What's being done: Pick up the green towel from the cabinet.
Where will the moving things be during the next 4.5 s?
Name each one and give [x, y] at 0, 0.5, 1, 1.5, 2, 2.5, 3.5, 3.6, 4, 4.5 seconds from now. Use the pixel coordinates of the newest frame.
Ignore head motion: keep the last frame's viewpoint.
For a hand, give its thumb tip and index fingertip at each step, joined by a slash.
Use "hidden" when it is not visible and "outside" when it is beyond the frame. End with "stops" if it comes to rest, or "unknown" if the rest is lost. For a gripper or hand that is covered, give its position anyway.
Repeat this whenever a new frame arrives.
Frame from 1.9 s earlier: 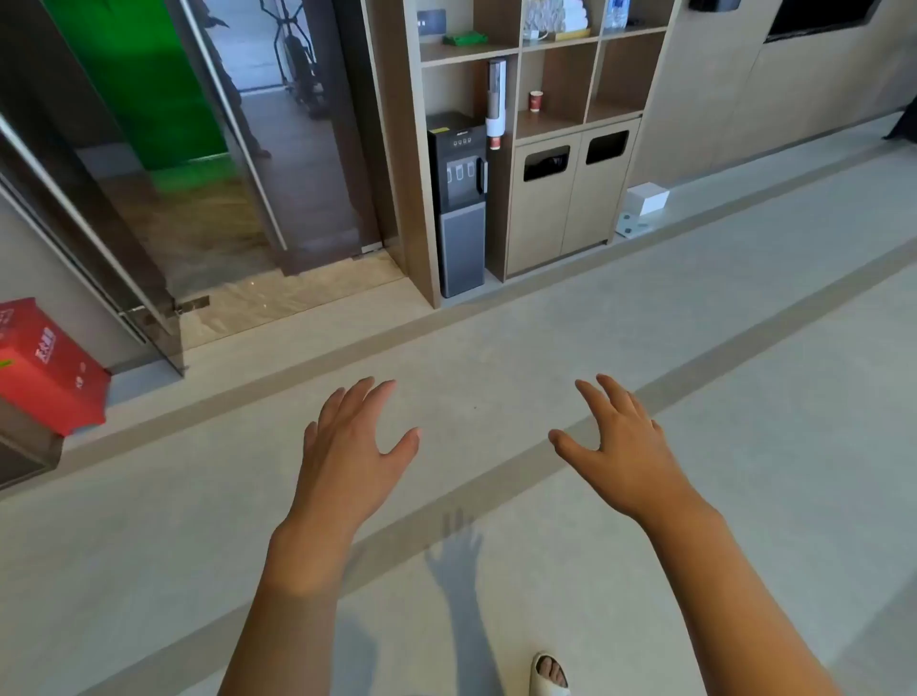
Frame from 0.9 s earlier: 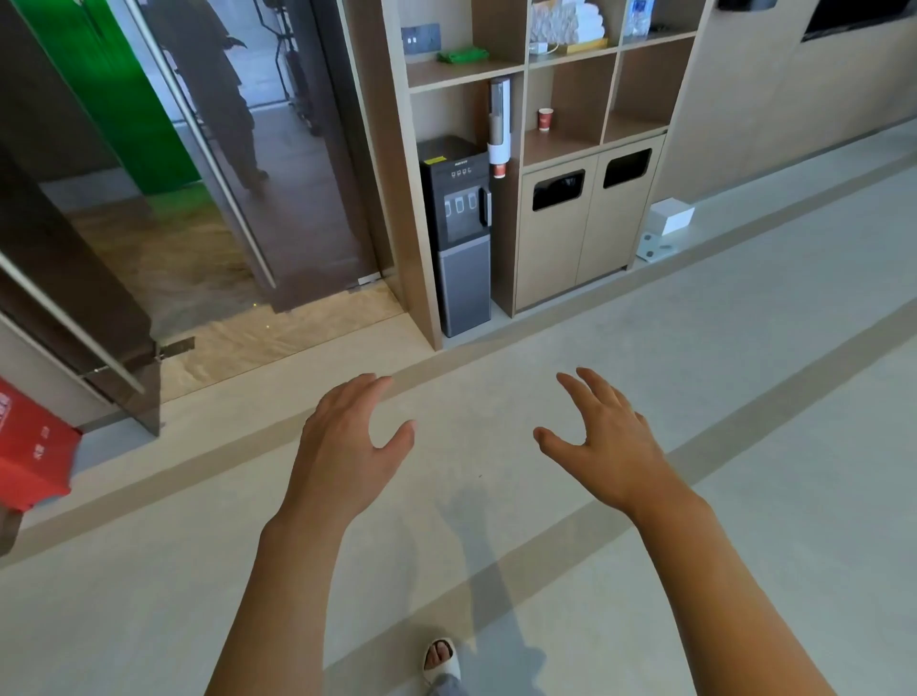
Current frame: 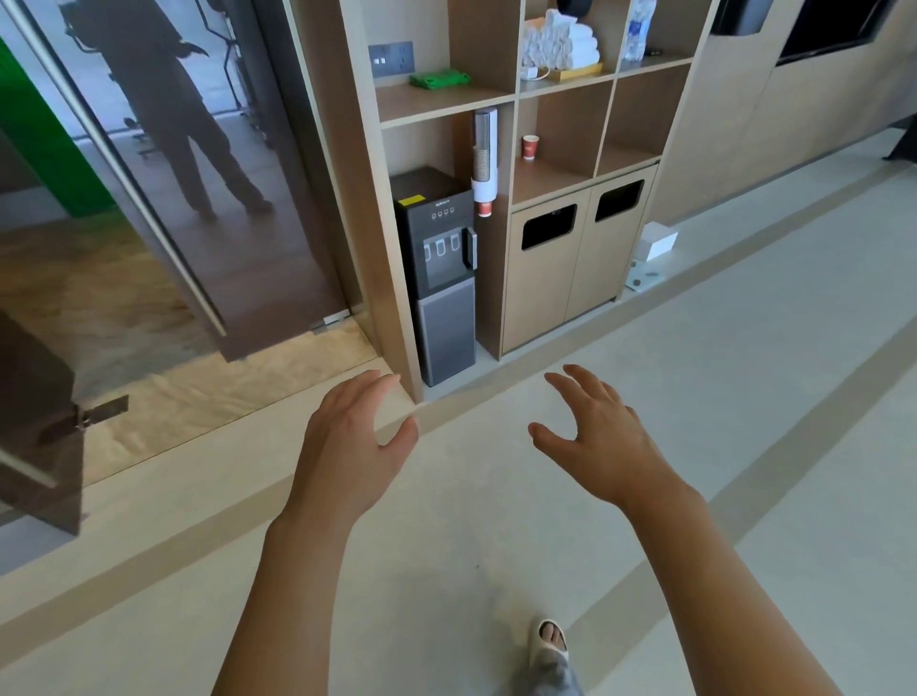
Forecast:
left hand: [411, 415]/[395, 374] [491, 283]/[475, 257] [475, 239]/[464, 219] [433, 173]/[425, 159] [438, 156]/[430, 141] [458, 119]/[448, 107] [438, 81]/[431, 70] [438, 81]/[430, 68] [442, 78]/[432, 64] [438, 89]/[431, 78]
right hand: [530, 420]/[550, 368] [570, 289]/[581, 257] [535, 243]/[543, 220] [482, 188]/[493, 170] [477, 163]/[484, 146] [487, 125]/[486, 109] [459, 87]/[455, 74] [457, 83]/[452, 69] [449, 79]/[445, 66] [446, 87]/[442, 77]

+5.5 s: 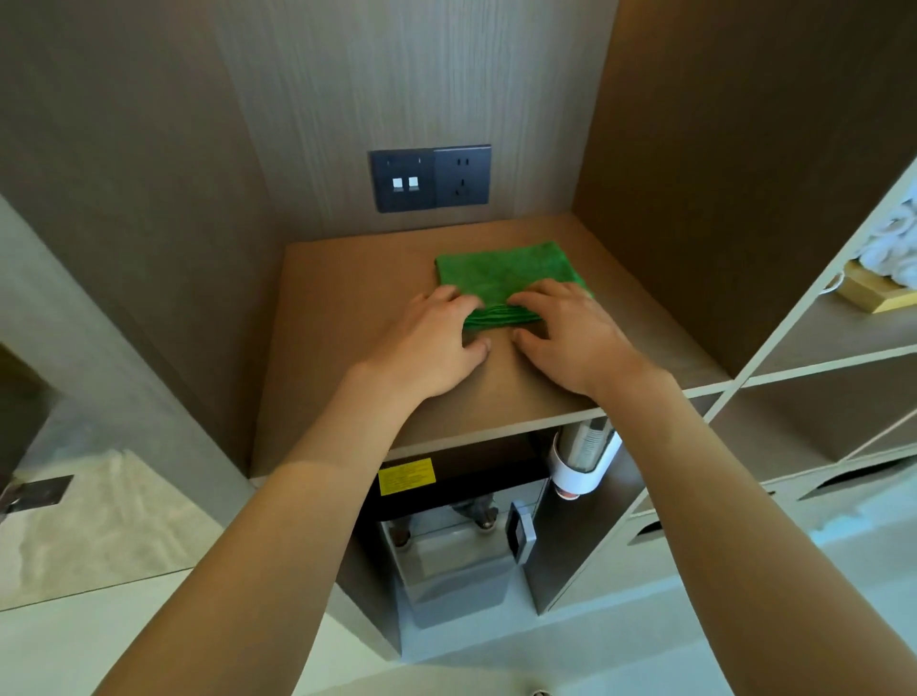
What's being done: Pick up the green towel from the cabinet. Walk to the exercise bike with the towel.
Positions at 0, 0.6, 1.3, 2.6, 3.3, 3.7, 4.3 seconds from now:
green towel: [506, 280] [484, 345] [490, 374] hidden hidden hidden hidden
left hand: [490, 336]/[482, 298] [475, 391]/[464, 354] [479, 449]/[479, 401] unknown
right hand: [515, 331]/[512, 298] [510, 379]/[500, 337] [525, 425]/[502, 373] unknown

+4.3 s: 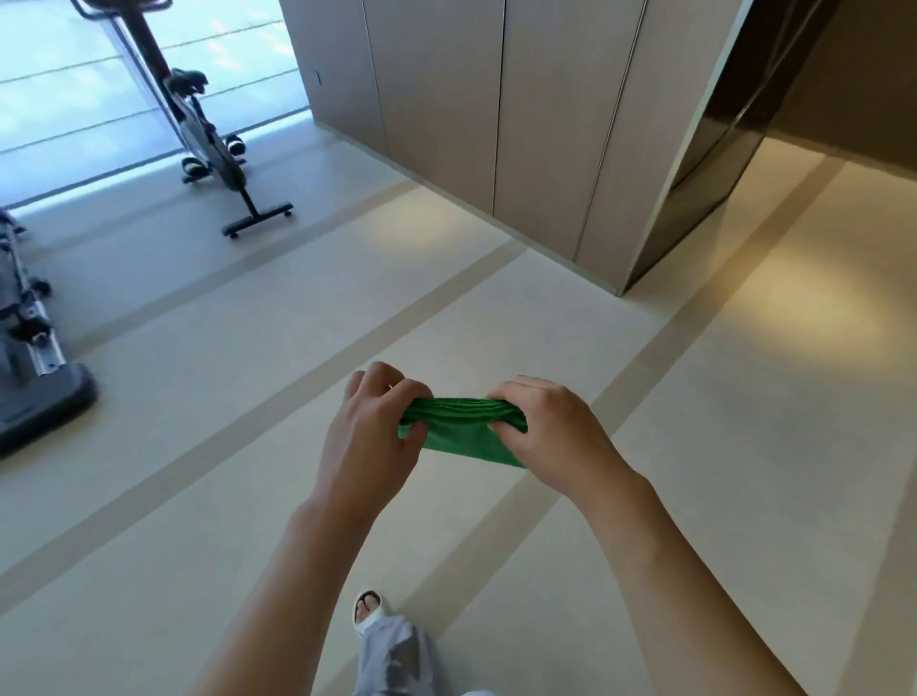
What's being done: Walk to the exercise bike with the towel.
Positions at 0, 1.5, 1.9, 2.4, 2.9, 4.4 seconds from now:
green towel: [466, 428] [286, 208] [286, 181] [229, 159] [167, 132] [172, 73]
left hand: [417, 422]/[429, 405] [258, 203]/[264, 188] [255, 185]/[261, 172] [205, 169]/[215, 160] [148, 149]/[159, 142] [154, 81]/[162, 76]
right hand: [497, 419]/[486, 409] [286, 196]/[271, 189] [302, 164]/[287, 164] [247, 130]/[228, 127] [175, 100]/[156, 98] [173, 44]/[164, 44]

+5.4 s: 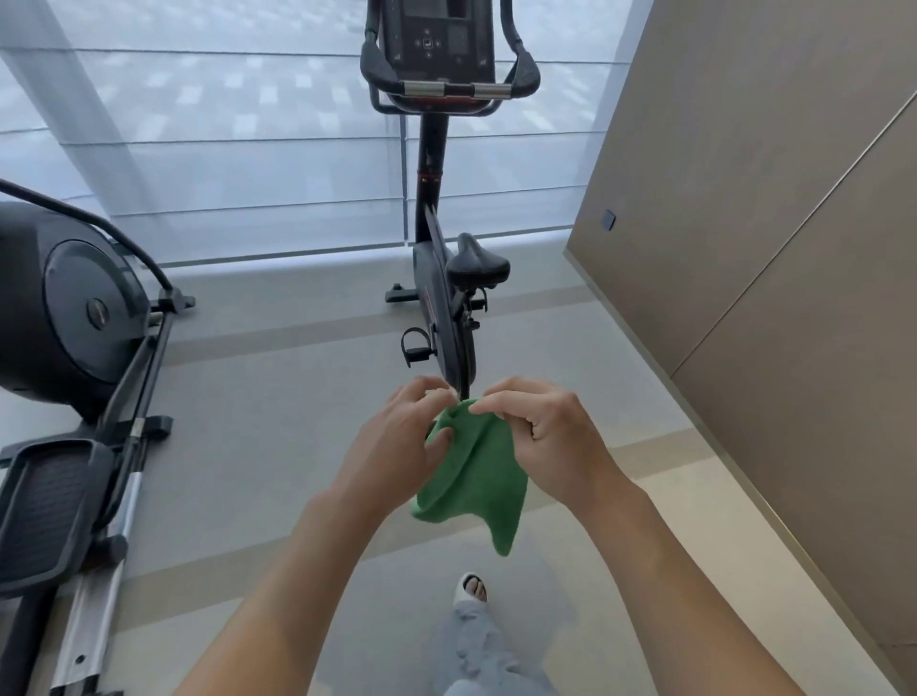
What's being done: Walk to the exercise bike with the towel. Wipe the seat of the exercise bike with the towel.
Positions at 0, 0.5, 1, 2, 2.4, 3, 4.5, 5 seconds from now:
green towel: [474, 471] [502, 313] [505, 289] [455, 215] [465, 213] [473, 235] [470, 265] [472, 262]
left hand: [450, 426]/[458, 407] [473, 306]/[465, 302] [476, 267]/[478, 251] [437, 203]/[432, 200] [440, 207]/[440, 200] [452, 208]/[457, 207] [431, 246]/[436, 248] [437, 249]/[442, 253]
right hand: [515, 403]/[478, 404] [533, 298]/[518, 284] [535, 262]/[523, 254] [480, 202]/[470, 194] [492, 208]/[480, 200] [493, 217]/[483, 214] [457, 245]/[479, 236] [474, 259]/[478, 249]

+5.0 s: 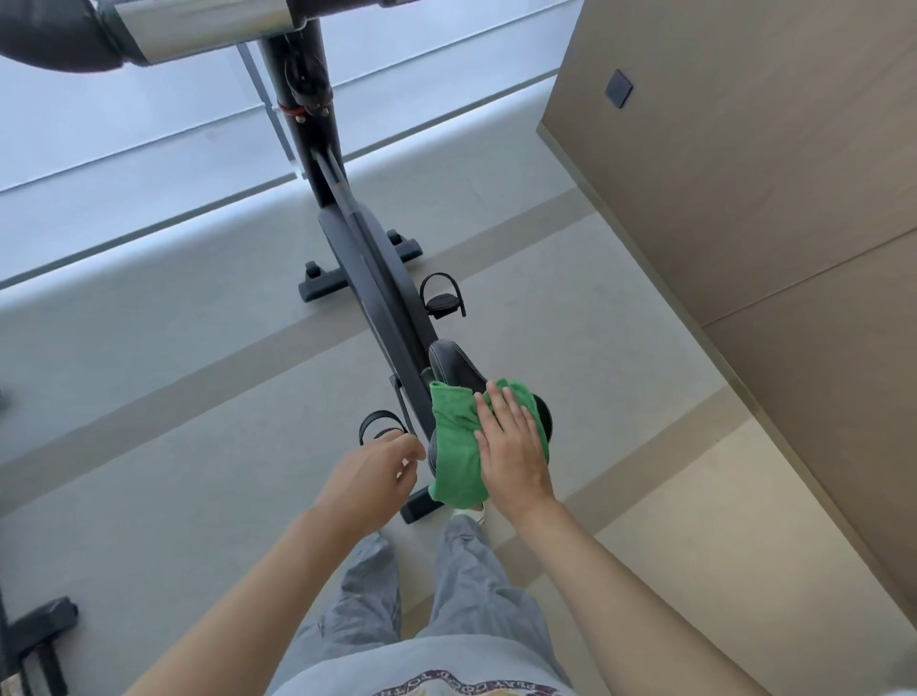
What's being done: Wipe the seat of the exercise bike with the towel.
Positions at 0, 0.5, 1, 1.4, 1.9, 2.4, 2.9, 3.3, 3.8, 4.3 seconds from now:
green towel: [480, 439] [480, 442] [474, 432] [486, 440] [480, 448] [460, 381] [499, 449] [452, 356] [514, 441] [483, 379]
left hand: [408, 456]/[419, 456] [434, 487]/[430, 436] [432, 482]/[425, 439] [436, 489]/[431, 445] [423, 476]/[425, 438] [418, 476]/[425, 436] [421, 489]/[434, 447] [423, 498]/[440, 450] stops
right hand: [482, 429]/[482, 391] [465, 429]/[457, 416] [455, 410]/[459, 379] [457, 494]/[475, 426] [517, 441]/[496, 405] [476, 402]/[445, 365] [522, 473]/[491, 431] [470, 390]/[448, 347] [548, 487]/[512, 439] [521, 416]/[482, 372]

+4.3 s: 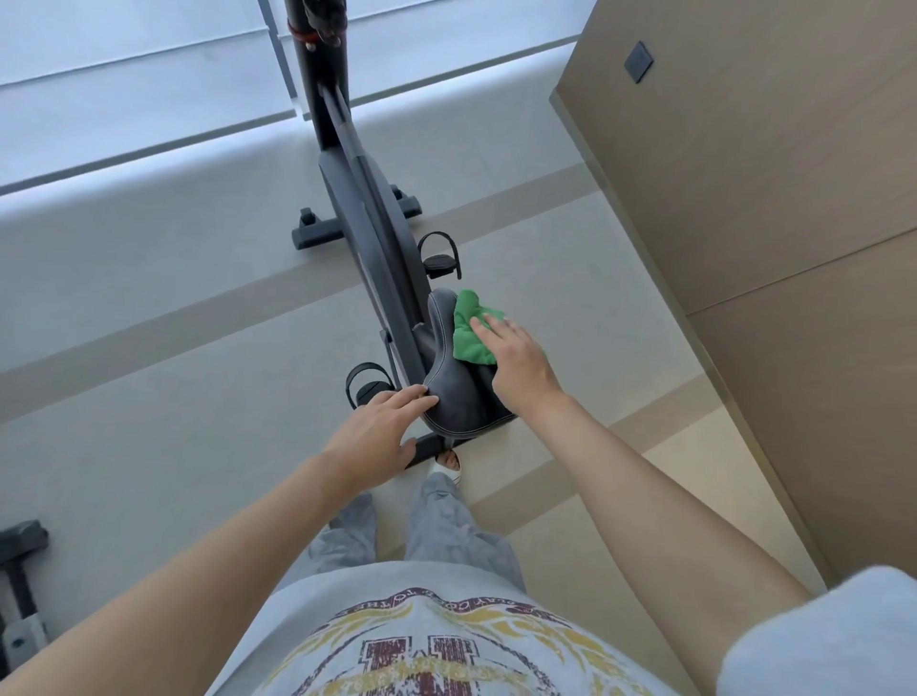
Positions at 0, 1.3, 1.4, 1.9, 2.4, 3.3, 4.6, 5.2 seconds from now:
green towel: [480, 330] [463, 368] [468, 382] [462, 315] [478, 344] [462, 317] [456, 405] [457, 407]
left hand: [410, 439]/[433, 395] [391, 439]/[414, 397] [394, 436]/[418, 396] [401, 448]/[432, 403] [401, 452]/[432, 403] [399, 451]/[432, 403] [378, 441]/[401, 396] [385, 433]/[409, 391]
right hand: [513, 368]/[479, 323] [456, 399]/[460, 377] [462, 410]/[464, 388] [463, 328]/[463, 310] [479, 364]/[480, 350] [463, 332]/[464, 316] [459, 435]/[456, 415] [460, 434]/[455, 414]

